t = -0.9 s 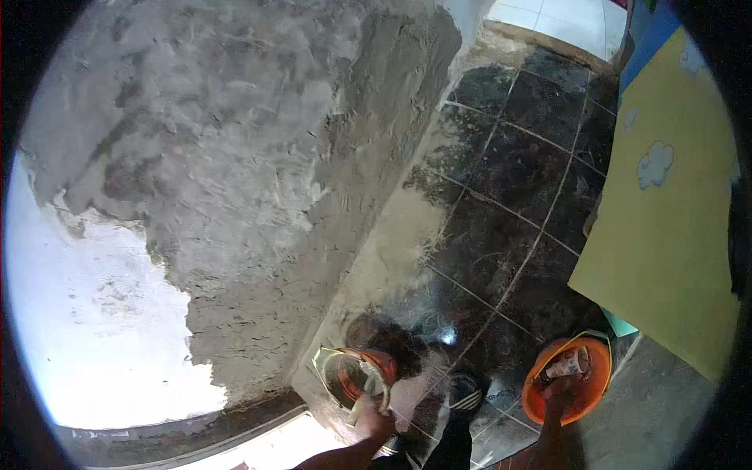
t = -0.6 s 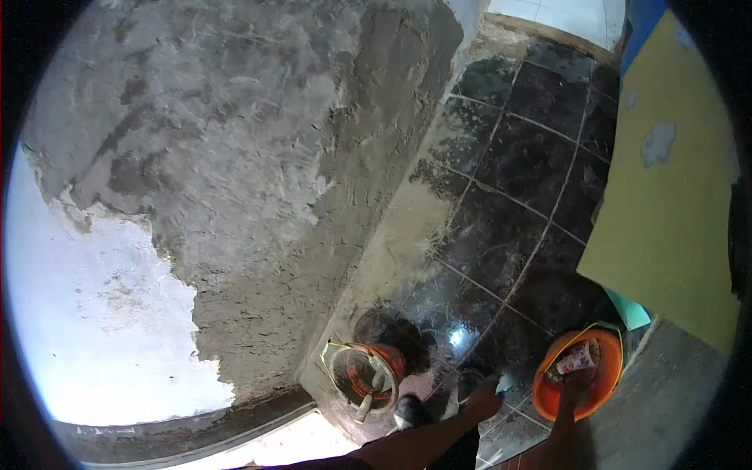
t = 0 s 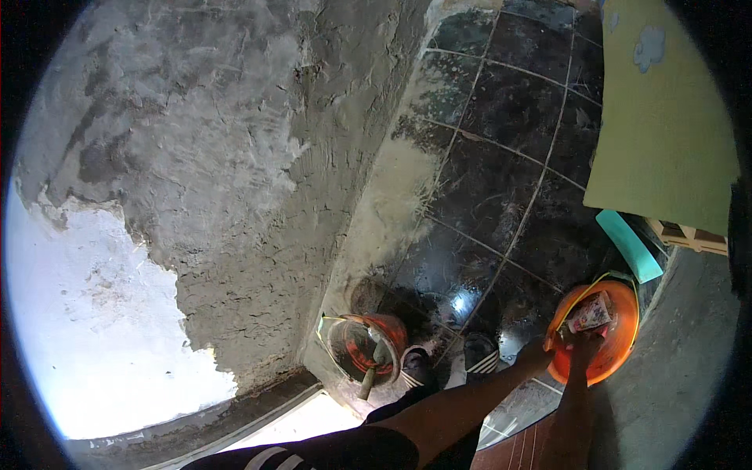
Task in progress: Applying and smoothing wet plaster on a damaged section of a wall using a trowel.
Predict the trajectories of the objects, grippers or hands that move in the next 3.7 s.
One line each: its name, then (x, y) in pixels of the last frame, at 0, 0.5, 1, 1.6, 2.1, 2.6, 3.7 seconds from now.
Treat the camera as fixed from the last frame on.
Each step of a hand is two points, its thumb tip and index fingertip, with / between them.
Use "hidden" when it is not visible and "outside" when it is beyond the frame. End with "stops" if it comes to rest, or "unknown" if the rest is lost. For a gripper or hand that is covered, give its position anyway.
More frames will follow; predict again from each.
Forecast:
cement-stained mortar bucket: (368, 347) (368, 347) (368, 347) (370, 345) (420, 224) (466, 143) (542, 143)
wooden-handled trowel: (376, 362) (376, 362) (376, 362) (371, 358) (444, 222) (454, 109) (534, 120)
orange water bucket: (592, 333) (571, 326) (536, 307) stops
patterned plastic scoop with red handle: (590, 314) (570, 306) (550, 290) (546, 299) (542, 301) (542, 297) (530, 308)
left hand: (553, 349)/(546, 341) (539, 307)/(532, 302) (457, 303)/(454, 288) (377, 328)/(380, 323) (411, 183)/(400, 183) (413, 153)/(421, 156) (438, 309)/(436, 305)
right hand: (585, 332)/(598, 329) (569, 326)/(581, 320) (529, 311)/(537, 304) (530, 351)/(549, 341) (517, 356)/(539, 342) (518, 325)/(517, 311) (507, 351)/(517, 330)

